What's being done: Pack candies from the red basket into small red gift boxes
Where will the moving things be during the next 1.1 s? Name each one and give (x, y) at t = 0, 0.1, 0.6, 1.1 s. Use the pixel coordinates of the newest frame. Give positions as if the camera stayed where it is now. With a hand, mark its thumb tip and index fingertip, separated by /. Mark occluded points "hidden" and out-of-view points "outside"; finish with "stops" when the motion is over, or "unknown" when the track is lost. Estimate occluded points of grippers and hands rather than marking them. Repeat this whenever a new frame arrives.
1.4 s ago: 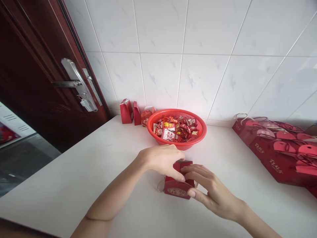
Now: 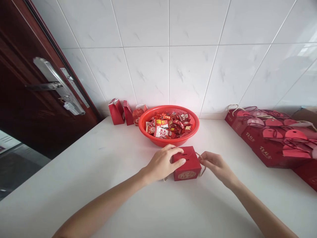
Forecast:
small red gift box with rope handles: (186, 164) (186, 164) (185, 165) (196, 170)
left hand: (185, 159)/(184, 152) (184, 159)/(184, 151) (178, 149)/(179, 141) (205, 147)/(206, 133)
right hand: (199, 159)/(200, 165) (203, 157)/(204, 163) (194, 165)/(191, 169) (192, 145)/(193, 149)

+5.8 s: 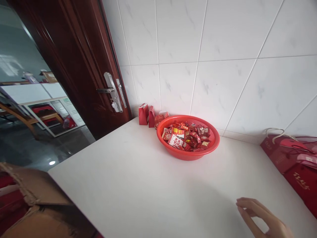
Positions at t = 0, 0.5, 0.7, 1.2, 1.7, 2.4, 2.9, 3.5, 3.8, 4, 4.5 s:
red floral gift box with Chinese characters: hidden hidden hidden (163, 176) (170, 177) (186, 182) (189, 177) (185, 175) (181, 176) stops

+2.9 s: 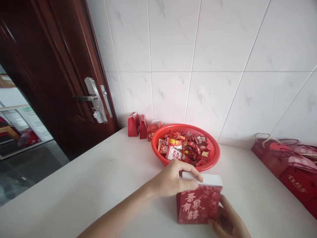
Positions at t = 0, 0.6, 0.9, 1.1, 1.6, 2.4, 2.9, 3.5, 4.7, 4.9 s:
red floral gift box with Chinese characters: (199, 202) (195, 201) (188, 201) stops
handful of red wrapped candies: hidden hidden hidden hidden hidden hidden (194, 136) (197, 133) (206, 133) (205, 133)
left hand: (200, 188)/(202, 184) (196, 193)/(199, 184) (190, 162)/(193, 164) (188, 151)/(195, 149) (191, 144)/(196, 146) (180, 132)/(184, 131) (181, 133)/(191, 132) (181, 138)/(187, 137) (179, 137)/(179, 137) (181, 146)/(179, 145)
right hand: (211, 216)/(207, 194) (201, 218)/(197, 196) (196, 220)/(194, 193) (196, 221)/(194, 193) (199, 219)/(194, 192) (220, 178)/(213, 177) (193, 137)/(193, 139) (197, 138)/(201, 137) (200, 133)/(200, 134) (200, 133)/(199, 133)

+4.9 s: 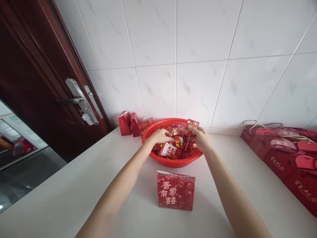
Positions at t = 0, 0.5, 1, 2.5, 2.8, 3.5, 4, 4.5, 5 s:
handful of red wrapped candies: (193, 126) (193, 126) (192, 126) (183, 130) (182, 131) (183, 130) (188, 128) stops
left hand: (172, 140)/(171, 139) (165, 128)/(169, 121) (169, 134)/(168, 127) (175, 127)/(174, 120) (177, 131)/(178, 124) (179, 132)/(178, 132) (165, 138)/(167, 139) (164, 148)/(166, 146) (170, 138)/(167, 136)
right hand: (187, 126)/(187, 126) (187, 127)/(187, 127) (187, 127)/(188, 127) (178, 132)/(179, 132) (178, 132)/(178, 132) (179, 132)/(178, 132) (183, 128)/(183, 129) stops

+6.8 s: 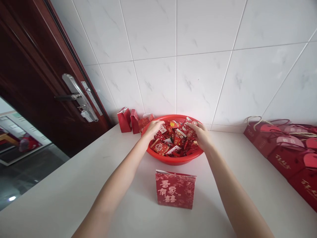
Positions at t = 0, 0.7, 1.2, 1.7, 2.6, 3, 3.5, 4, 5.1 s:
left hand: (164, 123)/(166, 125) (164, 137)/(167, 139) (165, 137)/(161, 138) (158, 141)/(163, 140) (163, 135)/(165, 134) (166, 123)/(168, 127) (177, 121)/(180, 122) (180, 144)/(176, 143) (174, 135)/(177, 134)
right hand: (186, 123)/(188, 124) (186, 123)/(188, 124) (186, 123)/(187, 124) (186, 123)/(187, 124) (186, 123)/(187, 124) (187, 123)/(187, 124) (189, 121)/(191, 122) (194, 119)/(196, 121) (194, 120)/(196, 121)

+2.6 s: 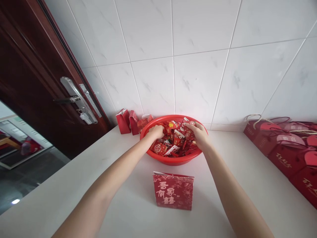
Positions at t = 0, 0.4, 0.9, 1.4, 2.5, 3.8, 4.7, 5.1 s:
white candy packet with red characters: (171, 151) (171, 151) (171, 151) (171, 151) (171, 151) (171, 151) (167, 142) (157, 122)
left hand: (162, 136)/(164, 134) (165, 123)/(167, 127) (176, 121)/(179, 122) (179, 144)/(175, 144) (173, 135)/(176, 134) (168, 133)/(174, 133) (161, 146)/(159, 145) (156, 126)/(156, 124)
right hand: (184, 123)/(186, 124) (185, 123)/(185, 124) (187, 121)/(189, 123) (192, 119)/(195, 121) stops

